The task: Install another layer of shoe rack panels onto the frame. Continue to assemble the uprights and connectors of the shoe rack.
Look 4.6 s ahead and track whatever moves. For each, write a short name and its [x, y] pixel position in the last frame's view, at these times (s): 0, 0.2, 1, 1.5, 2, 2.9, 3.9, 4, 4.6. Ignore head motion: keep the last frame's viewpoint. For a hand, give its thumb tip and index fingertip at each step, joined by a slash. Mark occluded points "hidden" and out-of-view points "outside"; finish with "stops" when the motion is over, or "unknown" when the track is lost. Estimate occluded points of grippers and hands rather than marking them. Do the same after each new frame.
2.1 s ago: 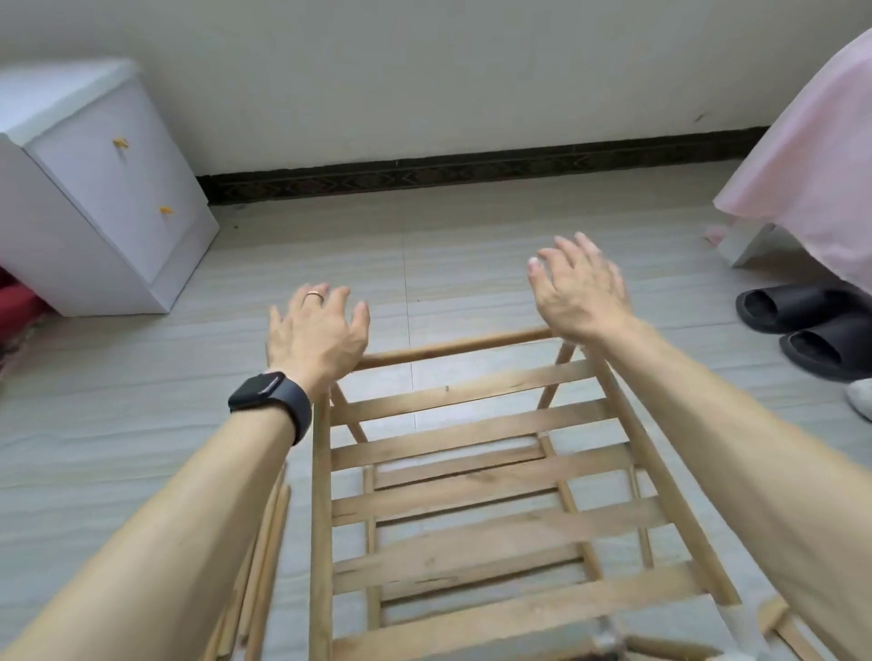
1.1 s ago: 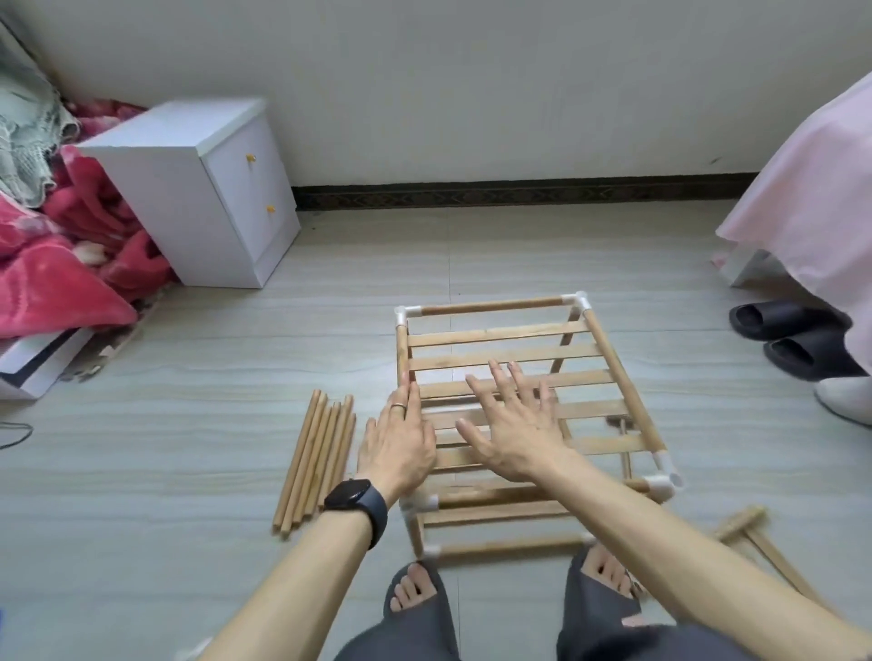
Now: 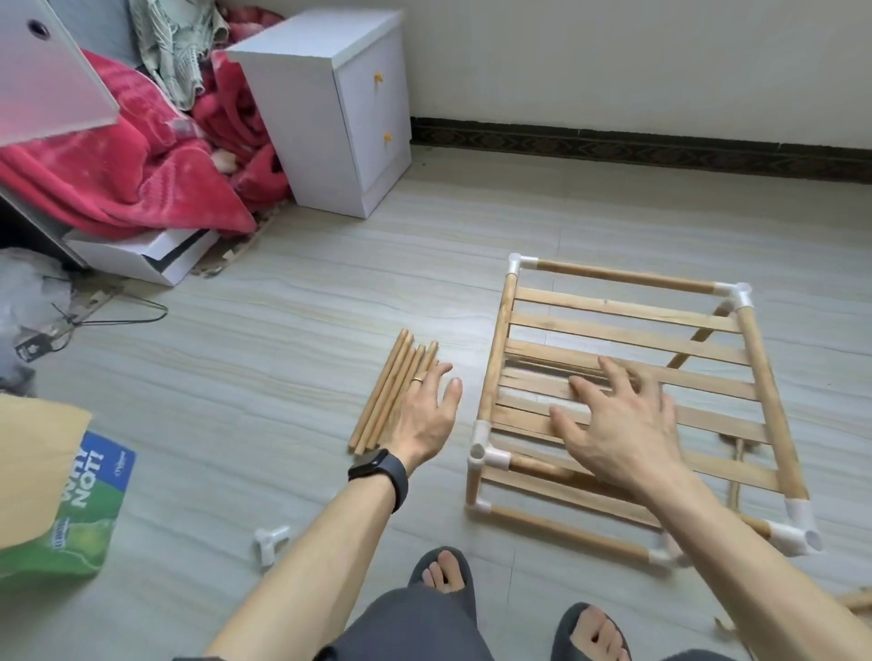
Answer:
wooden slatted shoe rack frame: [627, 393] [627, 393] [627, 393] [627, 393] [627, 393] [611, 431] [595, 436] [593, 429] [605, 423]
wooden rod: hidden [421, 390] [429, 366] [466, 227] [601, 234] [578, 218] [525, 201] [536, 202] [530, 198]
left hand: [457, 379]/[450, 364] [399, 425]/[382, 414] [411, 409]/[412, 411] [425, 276]/[451, 283] [625, 147]/[602, 233] [518, 304]/[508, 317] [515, 310]/[508, 328] stops
right hand: [555, 404]/[571, 376] [493, 352]/[510, 321] [485, 351]/[489, 319] [492, 358]/[508, 318] [585, 241]/[595, 258] [551, 224]/[558, 241] [508, 208]/[523, 230] [519, 204]/[524, 227] [500, 227]/[530, 226]

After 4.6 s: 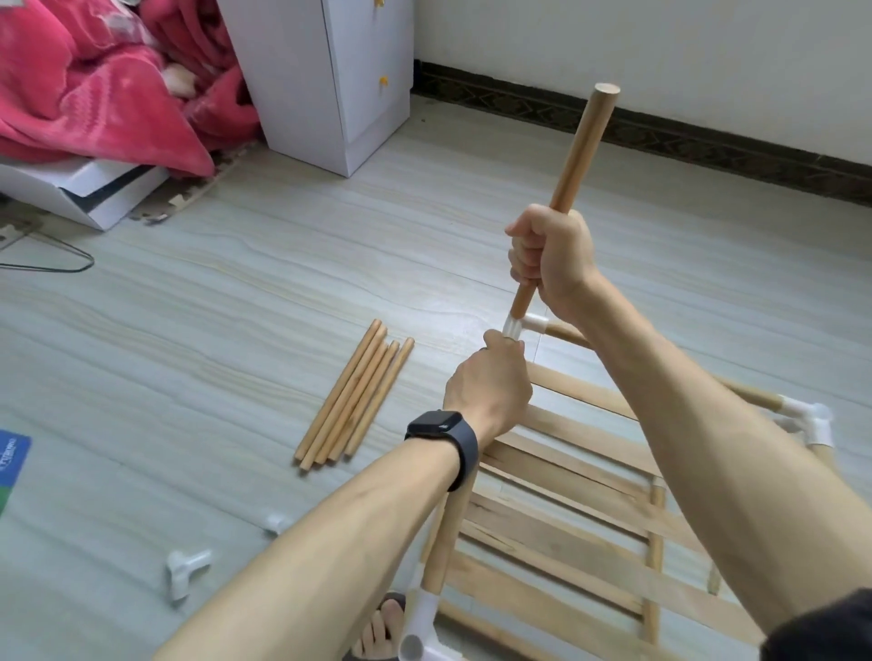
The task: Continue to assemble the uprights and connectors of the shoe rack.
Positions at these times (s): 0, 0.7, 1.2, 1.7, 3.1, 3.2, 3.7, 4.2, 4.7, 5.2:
wooden slatted shoe rack frame: [606, 497] [619, 516] [610, 512] [636, 527] [636, 527] [636, 527] [636, 527] [663, 527] [661, 470] [646, 455]
wooden rod: [563, 202] [567, 225] [560, 233] [581, 217] stops
wooden rod: hidden hidden hidden hidden [364, 338] [342, 332] [609, 381] [646, 491] [700, 418] [584, 427]
left hand: [513, 341]/[502, 359] [518, 349]/[504, 365] [517, 351]/[502, 368] [455, 368]/[452, 374] [298, 313]/[305, 340] [268, 262]/[274, 298] [529, 345]/[507, 328] [490, 443]/[486, 463] [436, 504]/[467, 483] [468, 505]/[450, 514]
right hand: [512, 232]/[554, 240] [503, 255]/[545, 271] [505, 267]/[535, 288] [534, 344]/[550, 325] [460, 430]/[486, 369] [455, 426]/[510, 352] [571, 456]/[567, 461] [625, 533]/[630, 554] [630, 405]/[630, 390] [506, 411]/[537, 471]

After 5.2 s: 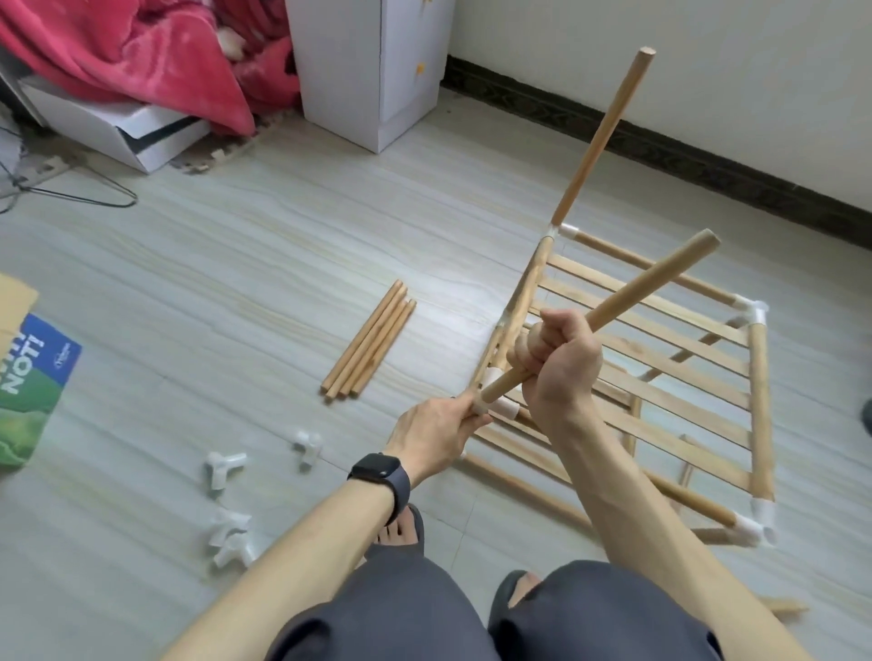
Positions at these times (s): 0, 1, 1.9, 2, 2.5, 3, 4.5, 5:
wooden slatted shoe rack frame: [634, 368] [634, 371] [638, 343] [648, 344] [645, 342] [666, 347] [636, 369] [636, 369]
wooden rod: [599, 316] [534, 324] [590, 122] stops
wooden rod: hidden hidden hidden hidden hidden hidden [461, 229] [628, 272]
left hand: [488, 411]/[474, 414] [481, 395]/[478, 392] [557, 387]/[532, 389] [539, 378]/[511, 377] [480, 321]/[472, 317] [491, 308]/[489, 328] [375, 255]/[391, 260] [535, 249]/[539, 273]
right hand: [538, 316]/[561, 351] [476, 331]/[487, 368] [588, 445]/[631, 423] [560, 445]/[584, 419] [560, 407]/[567, 432] [563, 411]/[576, 412] [472, 352]/[511, 278] [599, 292]/[645, 260]

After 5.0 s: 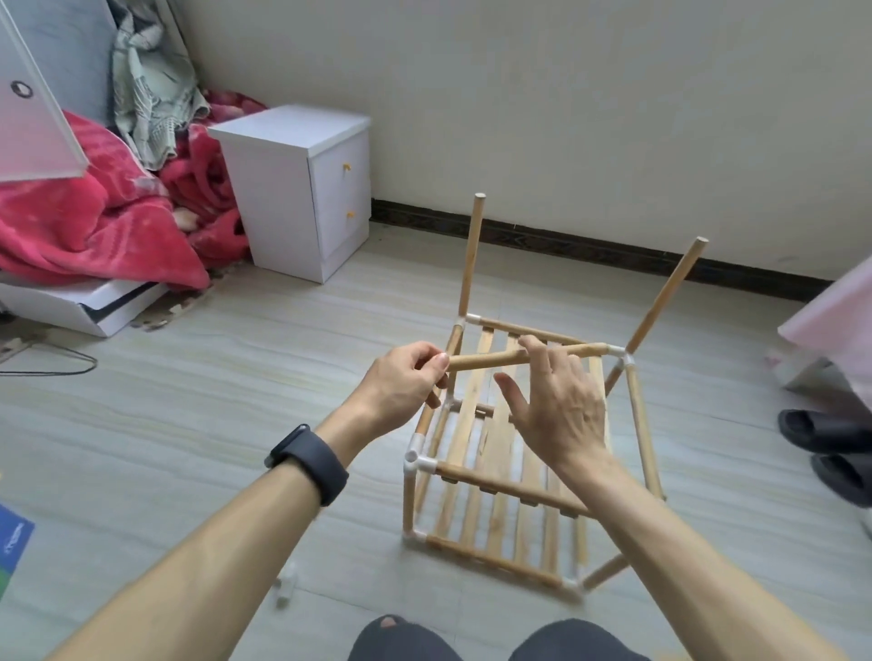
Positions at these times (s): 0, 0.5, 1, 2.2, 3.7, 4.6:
wooden slatted shoe rack frame: [525, 436] [525, 436] [524, 427] [523, 424] [548, 416] [532, 389]
wooden rod: [515, 357] [555, 367] [493, 394] [410, 390] [412, 392] [406, 357]
left hand: [442, 353]/[450, 370] [414, 381]/[417, 369] [422, 459]/[414, 468] [411, 479]/[412, 468] [447, 390]/[433, 429] [342, 499]/[333, 478]
right hand: [503, 375]/[528, 345] [538, 353]/[530, 380] [467, 389]/[463, 410] [386, 406]/[403, 417] [438, 480]/[455, 475] [428, 430]/[433, 426]

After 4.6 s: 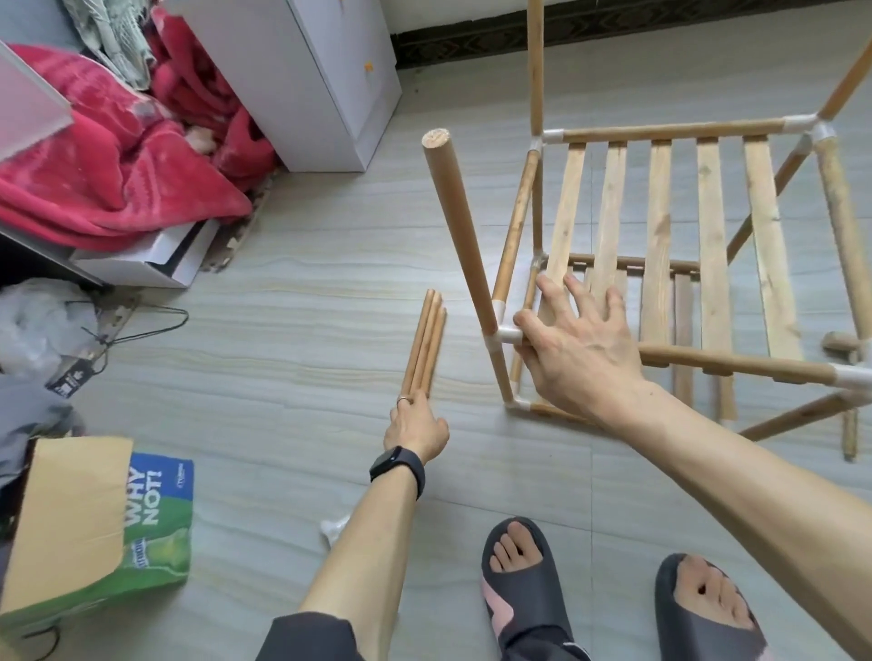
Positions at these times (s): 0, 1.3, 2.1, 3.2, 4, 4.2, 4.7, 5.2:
wooden slatted shoe rack frame: [674, 252] [674, 270] [674, 270] [672, 249] [692, 246] [733, 240] [757, 254] [734, 250]
wooden rod: [416, 348] [419, 363] outside outside outside [848, 303] outside [586, 247]
left hand: [438, 417]/[424, 395] [304, 329]/[326, 359] outside/[825, 281] [709, 349]/[798, 315] [659, 340]/[755, 289] [703, 328]/[711, 277] outside [632, 184]/[587, 289]
right hand: [520, 336]/[526, 328] [466, 409]/[477, 334] outside outside [857, 296]/[865, 379] [732, 363]/[741, 352] [712, 377]/[710, 315] [639, 360]/[702, 369]

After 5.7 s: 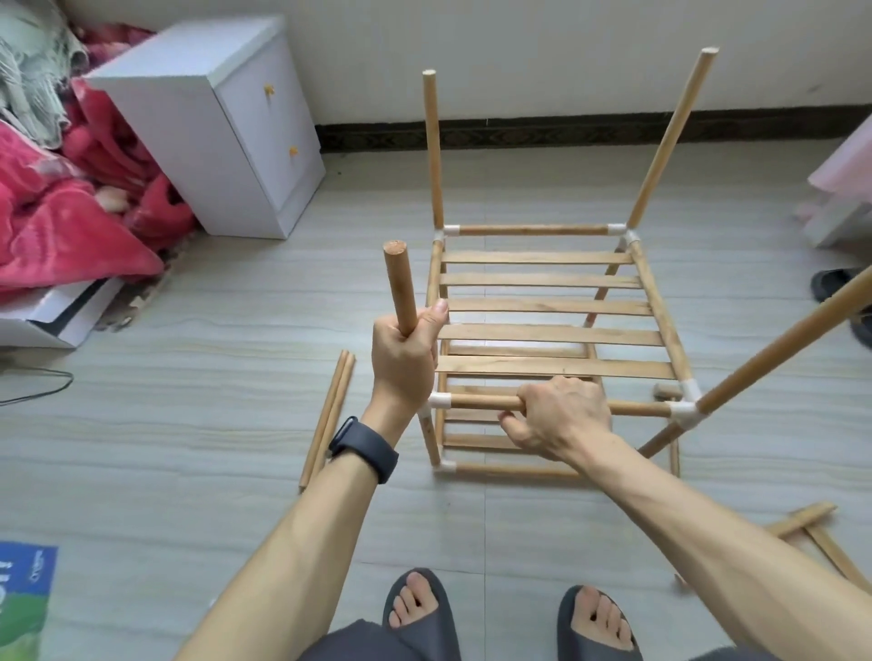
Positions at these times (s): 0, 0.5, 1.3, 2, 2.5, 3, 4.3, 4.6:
wooden slatted shoe rack frame: [548, 324] [551, 356] [542, 351] [528, 365] stops
wooden rod: [406, 316] [374, 352] [378, 340] [371, 358] stops
white plastic corner connector: hidden hidden hidden [303, 544] [304, 484] [299, 144] [373, 259] [360, 264]
left hand: [441, 302]/[428, 354] [418, 324]/[405, 379] [423, 366]/[411, 377] [313, 549]/[299, 523] [308, 485]/[303, 484] [319, 150]/[292, 116] [341, 216]/[367, 198] [338, 220]/[367, 194]
right hand: [502, 411]/[529, 414] [495, 434]/[510, 432] [459, 451]/[480, 407] [381, 422]/[388, 362] [390, 436]/[396, 377] [414, 126]/[398, 156] [413, 236]/[423, 232] [400, 252]/[415, 242]

